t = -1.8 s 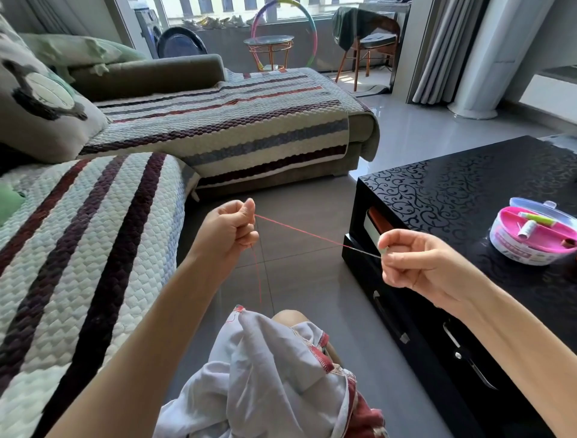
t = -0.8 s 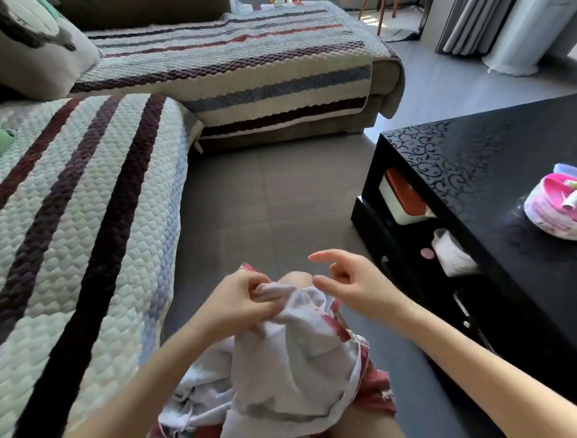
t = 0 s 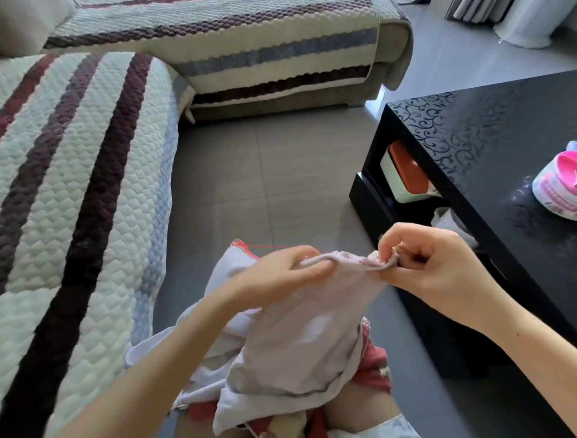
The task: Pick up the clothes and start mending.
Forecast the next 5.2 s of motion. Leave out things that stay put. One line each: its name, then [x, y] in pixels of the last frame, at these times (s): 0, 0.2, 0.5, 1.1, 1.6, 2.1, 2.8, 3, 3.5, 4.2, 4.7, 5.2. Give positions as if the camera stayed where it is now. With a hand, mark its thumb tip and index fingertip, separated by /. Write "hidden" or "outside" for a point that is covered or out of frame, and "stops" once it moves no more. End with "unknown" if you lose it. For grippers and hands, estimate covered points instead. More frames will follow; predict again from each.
white and red garment: [293, 343] [301, 342] [302, 358] [315, 366] [315, 361] [304, 365] [311, 374] [311, 390] [307, 391] [313, 395] [319, 380] [316, 359]
sewing needle with red thread: [393, 253] [413, 253] hidden hidden hidden hidden [365, 280] [364, 303] [359, 302] [360, 296] [374, 272] [345, 295]
left hand: [338, 264]/[331, 273] [336, 271]/[347, 276] [349, 281]/[352, 291] [334, 323]/[323, 321] [334, 291]/[329, 307] [331, 307]/[333, 313] [336, 323]/[307, 331] [319, 332]/[307, 332] [334, 334]/[316, 335] [361, 316]/[362, 329] [350, 322]/[344, 327] [337, 300]/[341, 305]
right hand: [367, 272]/[387, 271] [385, 275]/[413, 274] [372, 326]/[369, 314] [384, 310]/[393, 313] [374, 286]/[353, 273] [325, 298]/[310, 298] [350, 315]/[373, 312] [360, 342]/[381, 338] [352, 323]/[369, 335] [349, 315]/[363, 313] [355, 317]/[352, 311] [358, 297]/[350, 307]

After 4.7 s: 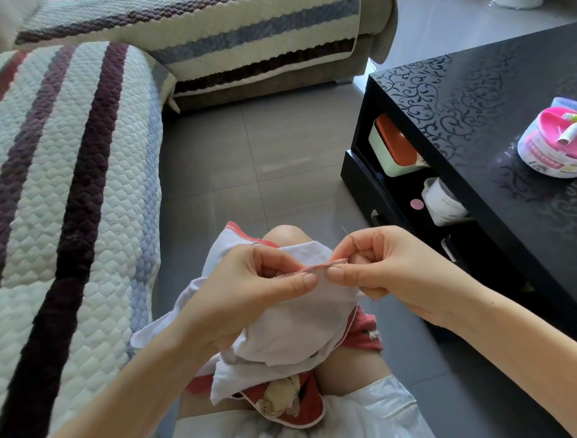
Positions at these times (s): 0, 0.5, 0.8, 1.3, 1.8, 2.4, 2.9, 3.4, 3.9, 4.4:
white and red garment: [287, 330] [284, 318] [285, 315] [283, 326] [284, 322] [285, 322] [278, 321] [280, 322] [276, 321] [274, 322]
sewing needle with red thread: [345, 232] [320, 257] [318, 255] [311, 263] [317, 257] [320, 258] [322, 251] [307, 240] [295, 213] [391, 178]
left hand: [322, 280]/[320, 287] [311, 262]/[317, 267] [313, 260]/[319, 267] [307, 267]/[305, 286] [317, 258]/[314, 280] [309, 264]/[324, 271] [306, 251]/[315, 261] [318, 244]/[315, 254] [303, 247]/[294, 266] [270, 266]/[284, 266]
right hand: [327, 275]/[328, 272] [333, 258]/[327, 269] [332, 258]/[322, 267] [324, 266]/[328, 276] [328, 260]/[321, 272] [328, 261]/[321, 269] [328, 254]/[338, 263] [311, 237]/[303, 235] [310, 153]/[310, 172] [417, 112]/[417, 113]

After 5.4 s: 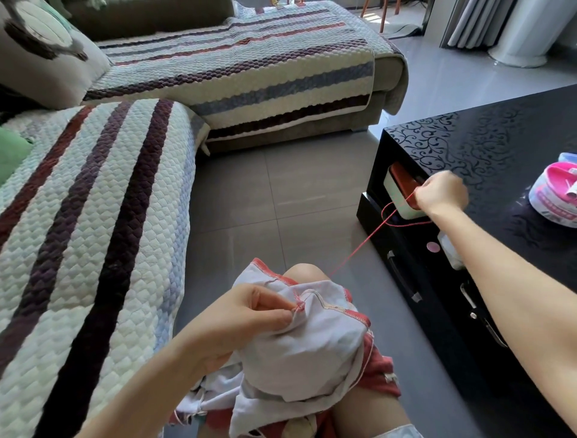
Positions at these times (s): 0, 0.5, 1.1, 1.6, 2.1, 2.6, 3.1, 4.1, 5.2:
sewing needle with red thread: [397, 210] [315, 293] [399, 188] [368, 235] [319, 310] [328, 298] [333, 297] [334, 256] [341, 301]
left hand: [300, 321]/[305, 324] [302, 318]/[309, 318] [306, 338]/[308, 339] [315, 326]/[320, 325] [324, 327]/[321, 319] [339, 323]/[332, 322] [321, 311]/[322, 314] [346, 311]/[340, 313] [331, 315]/[332, 325]
right hand: [421, 193]/[422, 193] [317, 293]/[315, 296] [413, 160]/[416, 166] [331, 252]/[313, 228] [320, 317]/[317, 316] [356, 284]/[347, 296] [321, 306]/[340, 314] [331, 246]/[340, 255] [337, 303]/[352, 321]

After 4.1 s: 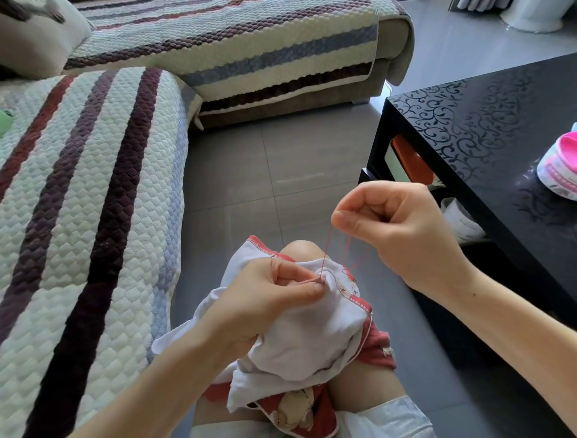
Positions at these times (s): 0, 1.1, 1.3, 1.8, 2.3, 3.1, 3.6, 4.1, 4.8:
sewing needle with red thread: [332, 230] [338, 277] [340, 278] [332, 281] [329, 284] [328, 287] [330, 286] [330, 282] [332, 269]
left hand: [343, 288]/[337, 290] [328, 292]/[329, 302] [321, 289]/[323, 299] [318, 283]/[329, 292] [320, 284]/[330, 290] [330, 291]/[336, 297] [326, 288]/[331, 299] [327, 291]/[336, 300] [336, 275]/[338, 285]
right hand: [328, 220]/[338, 229] [334, 280]/[349, 298] [339, 277]/[343, 284] [338, 286]/[339, 294] [336, 286]/[338, 296] [334, 289]/[338, 298] [333, 288]/[332, 296] [333, 287]/[337, 294] [331, 270]/[331, 272]

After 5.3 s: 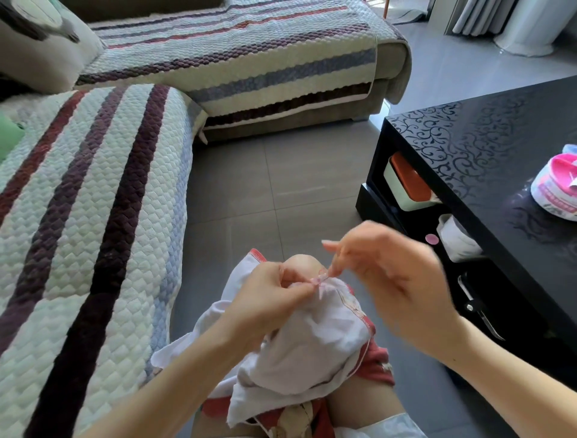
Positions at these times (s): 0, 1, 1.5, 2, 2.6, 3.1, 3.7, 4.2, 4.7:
sewing needle with red thread: [328, 271] [311, 293] [387, 217] [310, 292] [392, 189] [312, 288] [342, 296] [327, 289] [360, 266]
left hand: [326, 287]/[323, 300] [302, 306]/[311, 304] [299, 313]/[310, 313] [305, 315]/[310, 315] [309, 323]/[312, 330] [313, 317]/[316, 319] [304, 297]/[312, 306] [326, 300]/[332, 308] [316, 305]/[315, 320]
right hand: [339, 247]/[332, 260] [308, 292]/[307, 290] [414, 201]/[417, 197] [315, 289]/[307, 281] [402, 156]/[404, 166] [312, 277]/[294, 271] [341, 308]/[340, 307] [323, 297]/[324, 309] [331, 304]/[334, 319]

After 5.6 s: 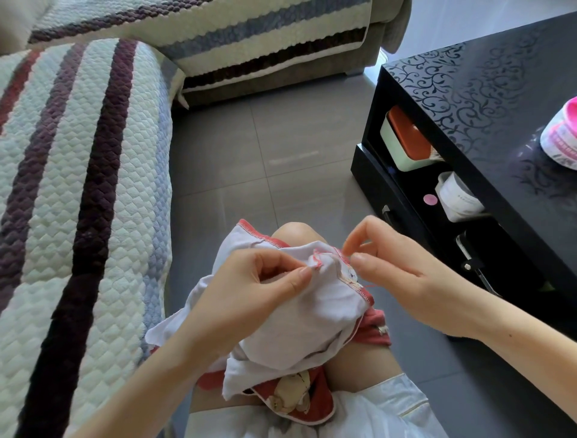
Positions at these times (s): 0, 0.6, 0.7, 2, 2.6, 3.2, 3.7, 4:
sewing needle with red thread: [359, 246] [327, 272] [325, 271] [322, 276] [324, 269] [307, 248] [346, 184] [389, 199]
left hand: [316, 268]/[321, 281] [311, 268]/[320, 273] [312, 267]/[322, 272] [316, 279]/[326, 288] [314, 266]/[320, 287] [319, 255]/[326, 270] [295, 267]/[308, 278] [295, 278]/[298, 281]
right hand: [347, 254]/[344, 261] [341, 277]/[340, 286] [339, 278]/[339, 286] [335, 281]/[329, 284] [329, 268]/[338, 274] [319, 244]/[308, 251] [348, 184]/[351, 183] [400, 143]/[394, 147]

